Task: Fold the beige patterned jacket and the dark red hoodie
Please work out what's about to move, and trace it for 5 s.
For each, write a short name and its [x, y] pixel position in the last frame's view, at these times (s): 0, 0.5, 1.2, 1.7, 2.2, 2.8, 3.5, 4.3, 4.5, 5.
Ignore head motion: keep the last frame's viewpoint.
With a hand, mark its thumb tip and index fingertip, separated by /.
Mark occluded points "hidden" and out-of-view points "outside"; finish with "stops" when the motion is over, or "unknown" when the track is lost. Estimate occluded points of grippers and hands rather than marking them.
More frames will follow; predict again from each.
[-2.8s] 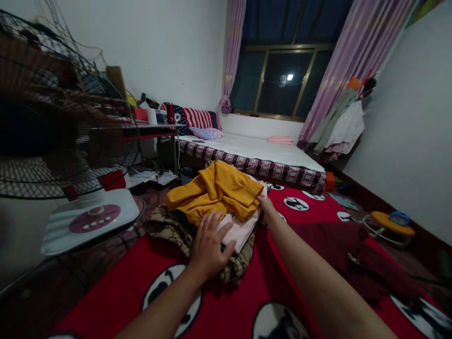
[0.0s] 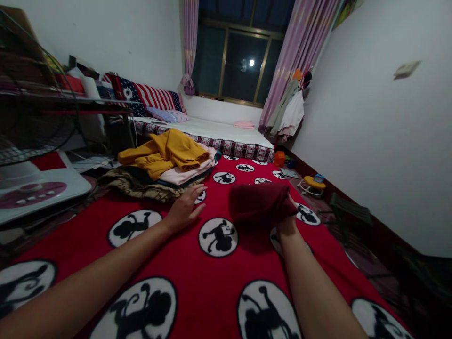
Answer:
dark red hoodie: hidden [257, 204] [237, 196] [236, 198] [236, 195] [228, 190] [231, 193] [246, 199] [243, 194] [240, 193]
left hand: [205, 204]/[209, 188] [233, 211]/[241, 201] [215, 188]/[218, 181] [224, 198]/[227, 195] [222, 196]/[223, 198] [209, 185]/[207, 178] [220, 181]/[223, 168] [231, 201]/[229, 190] [233, 219]/[233, 201] [211, 208]/[221, 200]

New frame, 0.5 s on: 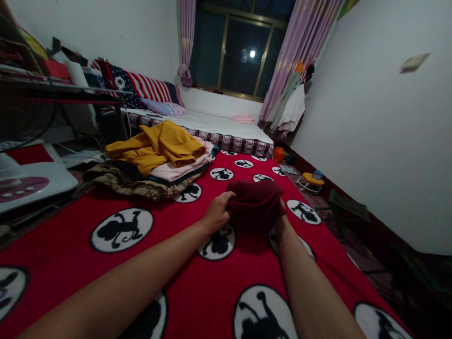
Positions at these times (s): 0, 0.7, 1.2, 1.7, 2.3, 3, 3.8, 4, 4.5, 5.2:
dark red hoodie: [256, 202] [234, 193] [233, 195] [233, 192] [225, 187] [228, 191] [244, 197] [240, 192] [238, 191] [255, 238]
left hand: [229, 209]/[238, 199] [211, 185]/[214, 177] [220, 196]/[223, 192] [218, 194]/[219, 196] [204, 181]/[202, 174] [215, 178]/[219, 164] [228, 199]/[226, 188] [229, 218]/[229, 199] [206, 206]/[217, 197] [241, 232]/[240, 227]

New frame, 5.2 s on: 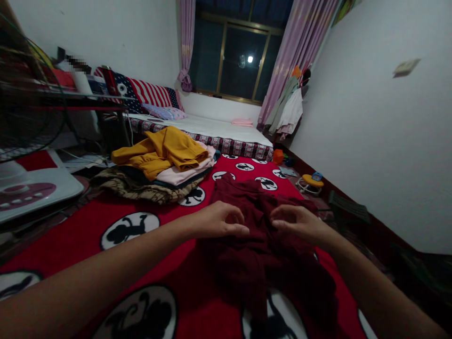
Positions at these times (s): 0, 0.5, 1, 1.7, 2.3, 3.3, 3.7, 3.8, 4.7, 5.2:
dark red hoodie: [260, 240] [253, 236] [242, 232] [241, 229] [245, 229] [252, 201] [250, 202] [249, 202] [251, 236] [250, 236]
left hand: [247, 235]/[245, 230] [221, 217]/[222, 218] [141, 189]/[140, 190] [173, 185]/[180, 185] [216, 207]/[213, 186] [209, 212]/[238, 207] [209, 206]/[221, 209] [205, 206]/[213, 211] [247, 228]/[252, 214] [252, 224]/[252, 210]
right hand: [272, 226]/[269, 222] [273, 211]/[272, 206] [298, 208]/[291, 201] [300, 209]/[301, 205] [273, 215]/[276, 197] [278, 237]/[266, 224] [290, 242]/[271, 231] [291, 234]/[278, 230] [297, 233]/[297, 225] [297, 220]/[304, 207]

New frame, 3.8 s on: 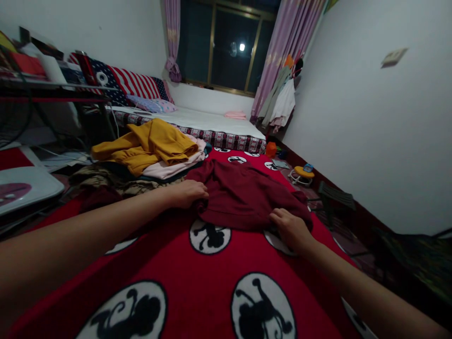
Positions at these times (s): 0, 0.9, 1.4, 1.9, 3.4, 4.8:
dark red hoodie: [240, 195] [243, 228] [242, 228] [244, 229] [225, 224] [235, 231]
left hand: [195, 200]/[204, 205] [238, 220]/[243, 206] [243, 216]/[244, 202] unknown
right hand: [281, 223]/[269, 221] [287, 223]/[288, 215] [288, 210]/[295, 197] [305, 205]/[302, 205] [252, 196]/[250, 191] [258, 184]/[264, 181]

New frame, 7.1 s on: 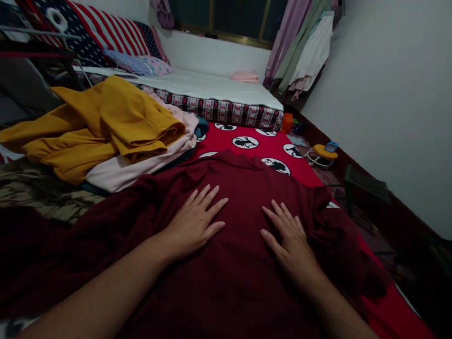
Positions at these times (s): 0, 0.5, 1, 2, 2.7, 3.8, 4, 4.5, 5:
dark red hoodie: [233, 245] [233, 245] [228, 233] [226, 247] [227, 261] [247, 288] [241, 264] [233, 251] [255, 254]
left hand: [224, 224]/[228, 201] [225, 221]/[228, 200] [203, 184]/[209, 178] outside/[142, 335] [120, 327]/[133, 294] [255, 213]/[271, 181] [180, 204]/[185, 188] [173, 212]/[172, 192] [180, 214]/[188, 209]
right hand: [263, 230]/[261, 209] [253, 224]/[253, 204] [251, 163]/[256, 156] outside [279, 298]/[257, 274] [212, 332]/[194, 323] [225, 288]/[207, 283] [239, 208]/[236, 190] [317, 199]/[309, 198]

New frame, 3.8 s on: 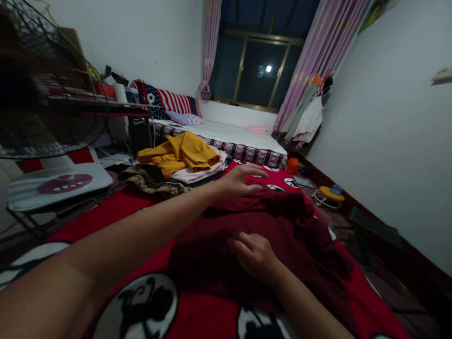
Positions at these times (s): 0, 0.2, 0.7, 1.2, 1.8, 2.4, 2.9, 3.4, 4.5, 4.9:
dark red hoodie: [254, 240] [250, 240] [245, 241] [260, 241] [251, 236] [247, 227] [252, 229] [264, 227] [259, 223] [261, 225]
left hand: [259, 186]/[266, 177] [219, 194]/[221, 188] [214, 199]/[213, 190] [219, 199]/[221, 200] [221, 211]/[225, 208] [216, 204]/[218, 199] [219, 206]/[216, 211] [224, 212]/[230, 210] [251, 213]/[247, 197] [249, 210]/[241, 196]
right hand: [236, 248]/[227, 244] [243, 233]/[234, 229] [250, 208]/[249, 197] [300, 204]/[296, 205] [241, 186]/[250, 171] [244, 170]/[245, 165] [240, 193]/[246, 194] [263, 185]/[266, 188] [238, 165]/[238, 168] [229, 174]/[230, 173]

